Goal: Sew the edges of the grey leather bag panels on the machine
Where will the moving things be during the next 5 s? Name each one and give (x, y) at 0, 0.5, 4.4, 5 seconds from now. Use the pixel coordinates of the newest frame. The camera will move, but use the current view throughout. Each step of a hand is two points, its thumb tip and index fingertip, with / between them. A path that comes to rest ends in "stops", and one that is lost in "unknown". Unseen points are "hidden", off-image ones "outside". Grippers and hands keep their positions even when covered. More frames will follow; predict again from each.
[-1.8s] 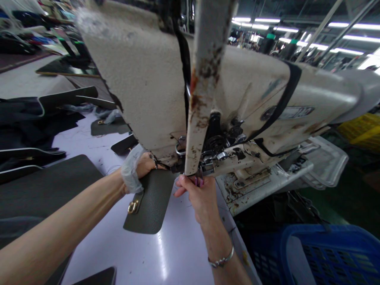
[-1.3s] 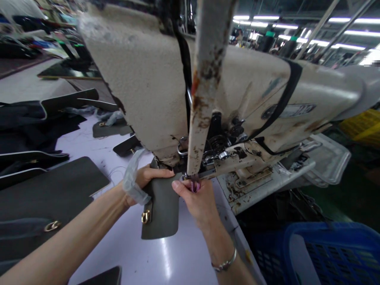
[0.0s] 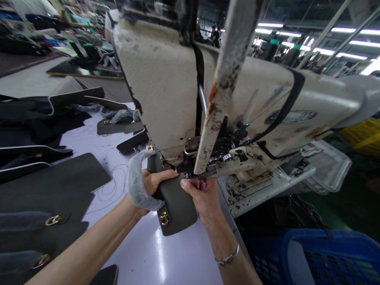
grey leather panel with wrapped handle: (170, 194) (171, 194) (160, 170) (152, 161)
pink thread snips: (201, 184) hidden (199, 195) (193, 191)

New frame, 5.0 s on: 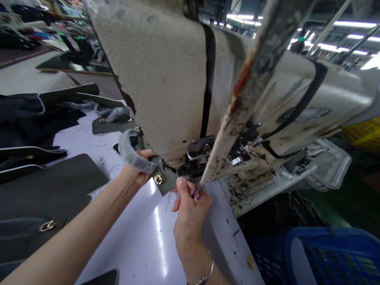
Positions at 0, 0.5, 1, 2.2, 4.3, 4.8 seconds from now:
grey leather panel with wrapped handle: (151, 162) (146, 155) (132, 169) (116, 215) (133, 193) (129, 198)
pink thread snips: (195, 192) (190, 190) (196, 192) (206, 188) (197, 190) (191, 189)
right hand: (181, 177)/(174, 194) (178, 181)/(177, 200) (180, 181)/(182, 199) (186, 185)/(186, 194) (183, 176)/(174, 190) (181, 175)/(171, 188)

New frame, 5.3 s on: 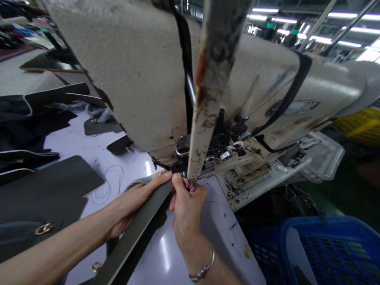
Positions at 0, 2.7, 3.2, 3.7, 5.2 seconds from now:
grey leather panel with wrapped handle: (138, 226) (156, 211) (149, 164) stops
grey leather panel with wrapped handle: outside outside outside hidden (86, 215)
pink thread snips: (191, 186) hidden hidden (229, 219) (207, 224)

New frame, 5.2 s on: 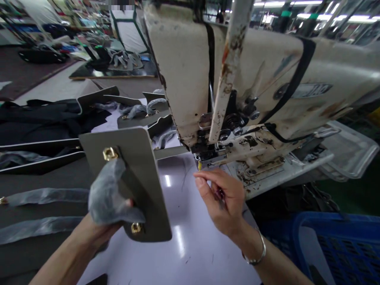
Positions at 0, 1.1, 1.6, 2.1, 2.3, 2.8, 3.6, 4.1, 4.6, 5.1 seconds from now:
grey leather panel with wrapped handle: (170, 150) (170, 150) (170, 150) (170, 150) (170, 150) (170, 150) (170, 150) (170, 150) (170, 150) (163, 139)
grey leather panel with wrapped handle: (128, 182) (163, 147) (166, 143) (165, 143) (163, 142) (155, 143) (142, 180) (146, 193) (178, 181) (155, 191)
pink thread snips: (220, 193) (212, 167) (211, 168) (206, 171) (206, 171) (203, 169) (211, 169) (215, 175) (216, 170) (176, 174)
left hand: (135, 206)/(129, 195) (173, 149)/(169, 145) (176, 144)/(172, 137) (176, 142)/(172, 137) (173, 141)/(170, 142) (168, 144)/(164, 146) (166, 185)/(162, 177) (178, 204)/(175, 190) unknown
right hand: (199, 182)/(192, 176) (193, 162)/(191, 175) (193, 160)/(190, 174) (191, 161)/(186, 177) (191, 160)/(185, 172) (189, 160)/(184, 175) (194, 163)/(195, 175) (199, 170)/(197, 181) (201, 166)/(199, 175) (183, 156)/(162, 168)

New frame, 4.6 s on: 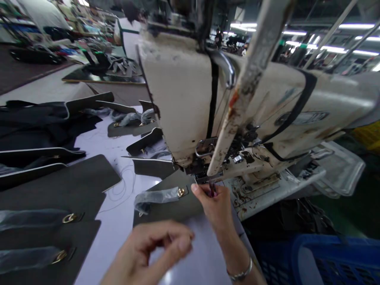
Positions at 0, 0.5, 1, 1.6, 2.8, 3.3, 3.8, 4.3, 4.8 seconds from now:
grey leather panel with wrapped handle: (152, 167) (155, 153) (153, 157) (156, 117) hidden hidden hidden hidden hidden
grey leather panel with wrapped handle: (169, 202) (141, 218) (141, 218) (141, 218) (161, 211) (162, 210) (163, 209) (165, 208) (164, 206)
pink thread snips: (213, 190) (168, 197) (173, 176) (186, 201) (218, 193) (222, 197) (218, 195) (218, 199) (213, 206)
right hand: (196, 185)/(193, 195) (177, 174)/(152, 191) (176, 170)/(168, 173) (173, 204)/(167, 207) (199, 198)/(197, 200) (203, 204)/(200, 202) (198, 201)/(198, 208) (206, 202)/(200, 216) (197, 204)/(199, 223)

